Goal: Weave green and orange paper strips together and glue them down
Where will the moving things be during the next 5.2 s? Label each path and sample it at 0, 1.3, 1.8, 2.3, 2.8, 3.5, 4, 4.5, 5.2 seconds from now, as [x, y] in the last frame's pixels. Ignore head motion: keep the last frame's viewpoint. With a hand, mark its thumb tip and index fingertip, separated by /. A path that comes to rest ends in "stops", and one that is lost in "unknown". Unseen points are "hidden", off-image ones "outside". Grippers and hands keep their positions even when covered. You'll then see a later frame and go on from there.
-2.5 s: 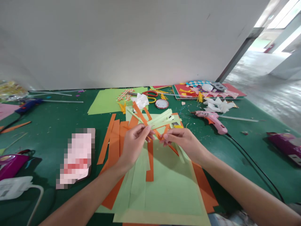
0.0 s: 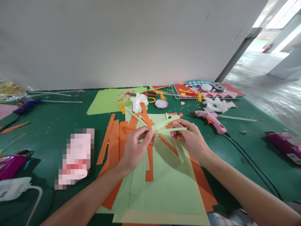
woven bunch of green and orange paper strips: [155, 127] [155, 127] [155, 128] [158, 132] [160, 132] [160, 133] [161, 134] stops
left hand: [155, 130]/[154, 138] [153, 129]/[153, 138] [155, 130]/[154, 140] [158, 135]/[154, 145] [160, 136]/[157, 147] [156, 136]/[157, 145] [159, 138]/[158, 148] [162, 139]/[159, 149] [162, 136]/[161, 147]
right hand: [172, 122]/[173, 129] [172, 123]/[173, 127] [173, 124]/[173, 128] [174, 124]/[174, 127] [173, 123]/[176, 128] [170, 129]/[173, 134] [167, 133]/[170, 135] [167, 130]/[169, 132] [166, 135]/[165, 131]

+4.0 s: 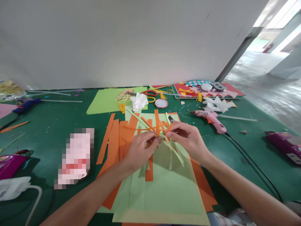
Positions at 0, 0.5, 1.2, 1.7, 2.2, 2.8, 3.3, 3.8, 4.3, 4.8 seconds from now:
left hand: [159, 137]/[158, 148] [162, 138]/[158, 149] [162, 136]/[161, 147] [164, 140]/[163, 151] [165, 141]/[163, 149] [166, 141]/[155, 151] [163, 137]/[166, 146] [164, 139]/[165, 150] [164, 138]/[162, 149] [159, 132]/[158, 140]
right hand: [167, 133]/[170, 135] [167, 129]/[169, 132] [166, 134]/[165, 130] [163, 134]/[167, 132] [163, 132]/[166, 131] [164, 132]/[173, 143] [163, 135]/[165, 140] [163, 135]/[166, 142] [163, 132]/[167, 142] [165, 137]/[160, 128]

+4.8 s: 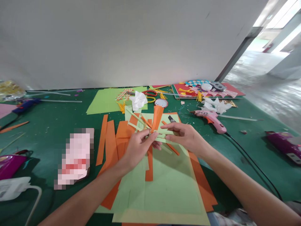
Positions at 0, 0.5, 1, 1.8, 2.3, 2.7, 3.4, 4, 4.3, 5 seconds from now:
woven bunch of green and orange paper strips: [157, 131] [156, 131] [153, 129] [141, 121] [139, 118] [143, 121] [142, 120] [145, 122] stops
folded orange paper strip: hidden hidden hidden [166, 126] [166, 126] [163, 130] [174, 131] [178, 131] [169, 133] [176, 126]
left hand: [159, 132]/[158, 140] [157, 130]/[156, 139] [155, 128]/[153, 138] [143, 120]/[144, 125] [140, 117]/[140, 121] [145, 121]/[146, 125] [145, 122]/[145, 126] [147, 123]/[149, 125] stops
right hand: [165, 136]/[160, 128] [165, 137]/[161, 125] [167, 138]/[162, 123] [171, 129]/[168, 127] [168, 130]/[164, 125] [168, 130]/[163, 129] [170, 127]/[167, 121] [176, 126]/[172, 126] [171, 129]/[171, 129] [174, 122]/[171, 122]

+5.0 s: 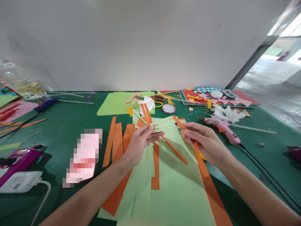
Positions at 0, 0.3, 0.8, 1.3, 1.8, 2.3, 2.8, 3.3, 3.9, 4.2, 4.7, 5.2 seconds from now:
woven bunch of green and orange paper strips: [153, 126] [154, 126] [154, 125] [152, 123] [153, 125] [156, 128] [158, 131] [160, 133] [162, 134] [163, 135] [164, 138] [162, 134]
folded orange paper strip: [187, 132] [183, 154] [179, 141] [182, 133] [178, 136] [176, 137] [174, 138] [178, 141] [177, 138] [176, 138] [173, 144] [170, 147]
left hand: [155, 127]/[157, 130] [155, 126]/[156, 133] [156, 127]/[159, 131] [154, 125]/[156, 130] [155, 125]/[160, 129] [160, 128]/[162, 132] [161, 129]/[163, 133] [164, 132]/[165, 140] [165, 133]/[168, 142] [167, 135]/[169, 142] [168, 137]/[164, 150] [164, 133]/[163, 144]
right hand: [185, 128]/[181, 128] [177, 134]/[171, 137] [174, 138]/[176, 142] [179, 130]/[184, 138] [176, 132]/[183, 141] [174, 134]/[180, 143] [173, 135]/[175, 144] [173, 134]/[174, 142] [173, 133]/[175, 142] [173, 134]/[174, 143] [169, 136]/[171, 146] [167, 140]/[170, 150]

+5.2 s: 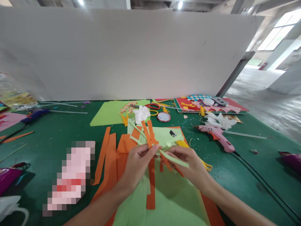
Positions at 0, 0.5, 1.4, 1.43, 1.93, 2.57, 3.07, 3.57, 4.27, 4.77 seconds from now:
woven bunch of green and orange paper strips: [157, 146] [155, 144] [158, 146] [157, 145] [159, 147] [160, 148] [161, 149] [163, 150] [165, 166] [164, 162]
folded orange paper strip: [165, 160] [162, 151] [163, 154] [162, 153] [163, 153] [164, 155] [165, 156] [167, 158] [174, 157] [170, 148]
left hand: [159, 145]/[159, 156] [157, 143]/[160, 151] [159, 144]/[162, 153] [158, 143]/[162, 151] [159, 144]/[159, 156] [161, 146]/[163, 157] [163, 152]/[161, 154] [163, 149]/[164, 160] [169, 159]/[171, 168] [167, 152]/[168, 161]
right hand: [163, 153]/[166, 164] [162, 155]/[168, 167] [160, 158]/[161, 166] [160, 159]/[160, 166] [162, 156]/[162, 165] [162, 158]/[166, 169] [163, 159]/[161, 158] [164, 158]/[162, 155] [175, 159]/[172, 166] [176, 138]/[172, 151]

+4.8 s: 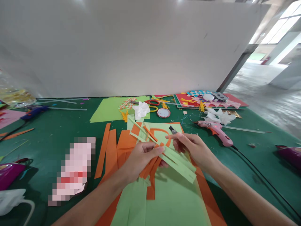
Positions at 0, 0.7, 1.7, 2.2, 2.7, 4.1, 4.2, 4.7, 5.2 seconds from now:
woven bunch of green and orange paper strips: [163, 156] [168, 163] [168, 170] stops
folded orange paper strip: [168, 143] [182, 144] [183, 168] stops
left hand: [166, 146]/[167, 155] [171, 157]/[163, 166] [171, 167]/[151, 169] [170, 168]/[151, 169] [169, 170]/[153, 170] [172, 170]/[161, 176] [172, 169]/[162, 175] [170, 172]/[149, 166] [171, 171]/[165, 174]
right hand: [175, 133]/[171, 146] [184, 148]/[177, 147] [186, 167]/[193, 170] [186, 170]/[192, 170] [184, 169]/[192, 170] [184, 167]/[192, 170] [184, 169]/[191, 170] [181, 168]/[187, 173] [181, 163]/[189, 169]

